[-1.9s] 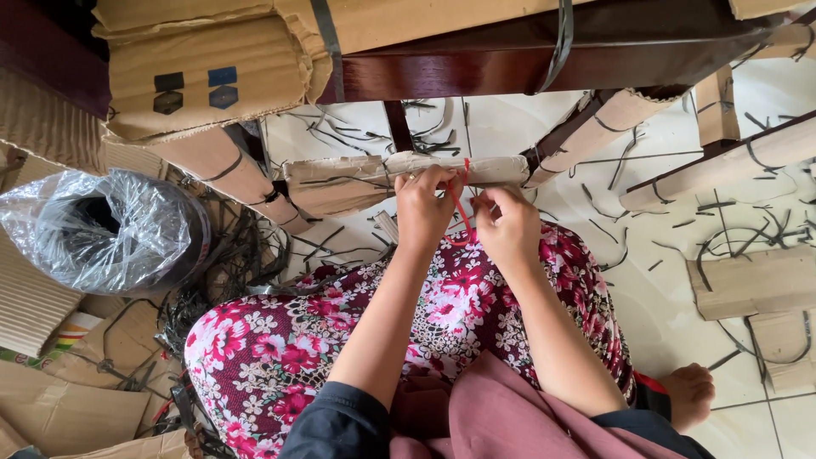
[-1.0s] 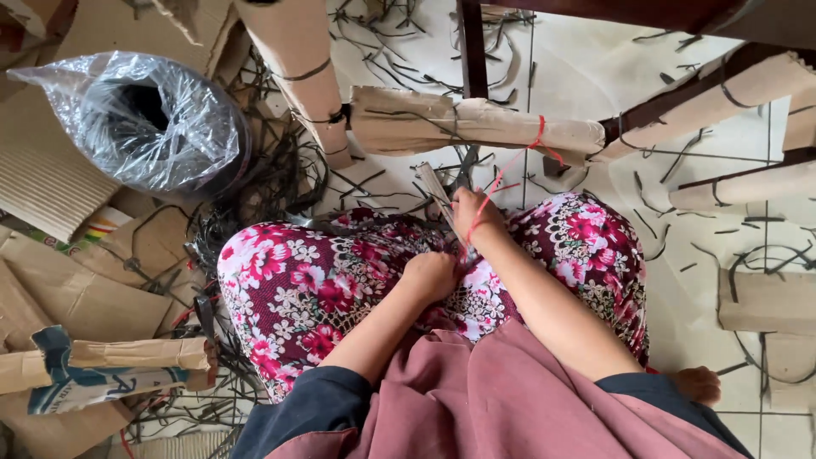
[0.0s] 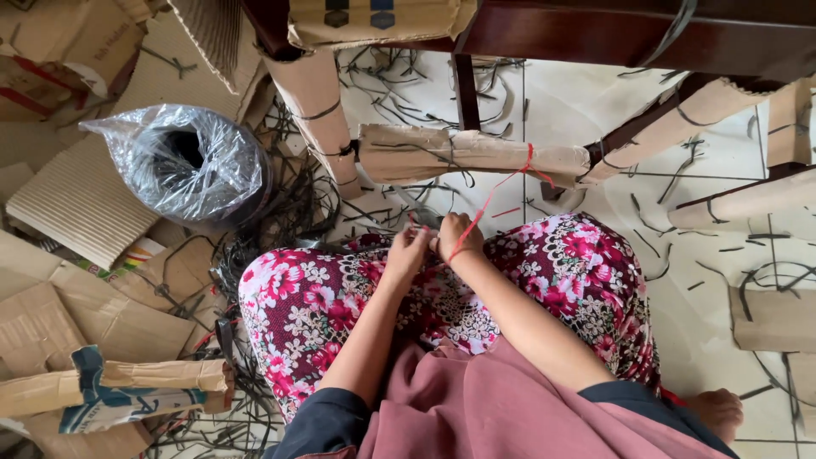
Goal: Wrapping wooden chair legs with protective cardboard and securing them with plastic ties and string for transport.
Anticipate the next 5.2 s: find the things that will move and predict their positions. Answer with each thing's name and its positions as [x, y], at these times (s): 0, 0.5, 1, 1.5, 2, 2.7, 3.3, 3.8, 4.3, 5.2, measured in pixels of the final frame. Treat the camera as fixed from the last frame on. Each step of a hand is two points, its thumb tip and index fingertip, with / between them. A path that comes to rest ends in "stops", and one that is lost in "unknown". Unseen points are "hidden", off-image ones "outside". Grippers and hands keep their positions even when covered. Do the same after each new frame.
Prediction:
black-handled scissors: [426, 219] [436, 214] [531, 244] [554, 225] [461, 236] [407, 222] stops
red plastic string: [462, 238] [446, 236] [507, 181] [499, 175] [415, 187] [356, 144] [364, 153] [378, 156] [390, 159] [375, 175]
left hand: [433, 227]/[426, 231] [413, 210]/[414, 217] [506, 184]/[495, 170] [486, 183]/[499, 190] [402, 144]/[416, 149] [367, 175]/[385, 175] [362, 173]/[371, 170] [375, 184]/[385, 189] [402, 178]/[414, 183] [379, 190]/[379, 189]
right hand: [442, 235]/[450, 231] [445, 227]/[442, 215] [546, 268]/[563, 256] [552, 238]/[565, 255] [472, 259]/[484, 267] [364, 113]/[390, 73] [363, 135]/[363, 129] [364, 169]/[387, 131] [372, 170]/[395, 150] [366, 155]/[362, 155]

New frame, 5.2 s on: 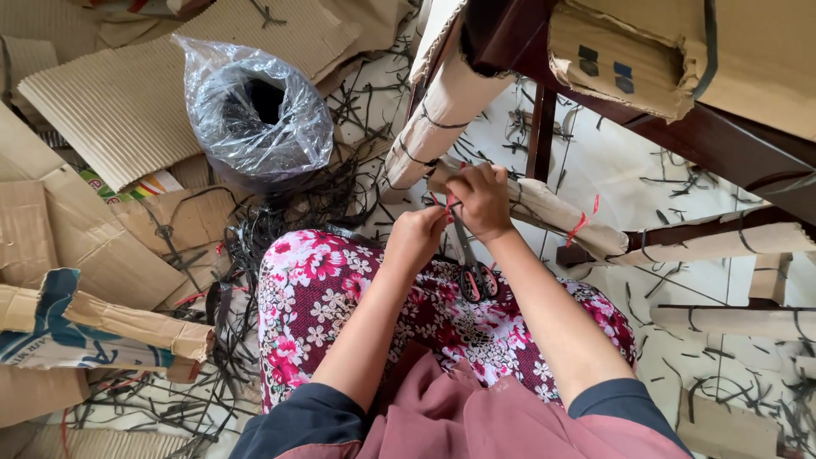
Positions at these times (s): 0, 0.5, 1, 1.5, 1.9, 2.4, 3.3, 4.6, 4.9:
red plastic string: [450, 204] [466, 187] [470, 183] [473, 185] [470, 190] [474, 193] [469, 206] [467, 169] [474, 153]
left hand: [448, 219]/[447, 218] [449, 203]/[455, 203] [467, 188]/[463, 163] [459, 200]/[458, 150] [463, 204]/[459, 173] [457, 206]/[466, 197] [469, 211]/[458, 184] [447, 193]/[459, 172] [466, 179]/[481, 171]
right hand: [451, 183]/[448, 182] [473, 200]/[461, 194] [474, 203]/[467, 206] [476, 190]/[466, 191] [470, 190]/[471, 192] [479, 198]/[480, 209] [478, 208]/[486, 218] [472, 142]/[470, 140] [471, 140]/[467, 140]

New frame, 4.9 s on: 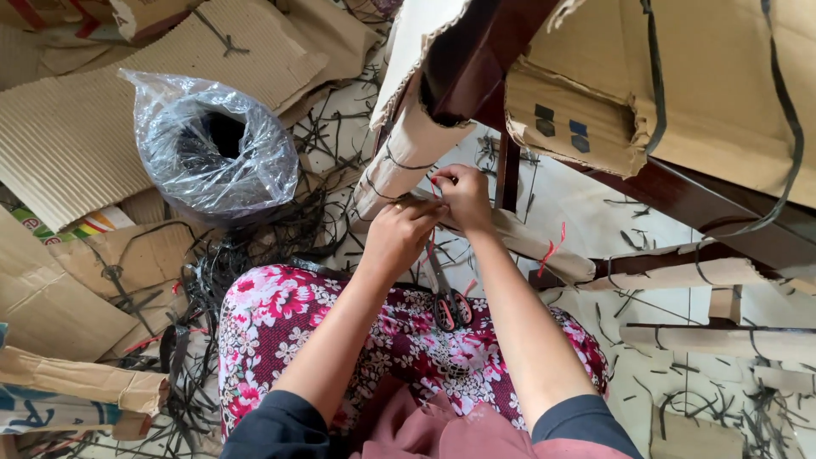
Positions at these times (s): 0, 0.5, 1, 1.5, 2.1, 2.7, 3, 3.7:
red plastic string: [439, 194] [442, 201] [442, 203] [434, 206] stops
left hand: [431, 223]/[445, 215] [437, 207]/[427, 200] [439, 208]/[434, 211] [428, 220]/[426, 184] [424, 217]/[405, 220] [425, 213]/[429, 212] [428, 213]/[425, 213] [422, 241]/[414, 229]
right hand: [436, 179]/[433, 178] [462, 199]/[466, 203] [454, 204]/[449, 178] [442, 205]/[441, 198] [438, 201]/[438, 199] [434, 211]/[430, 211] [441, 215]/[431, 212] [459, 228]/[460, 220]

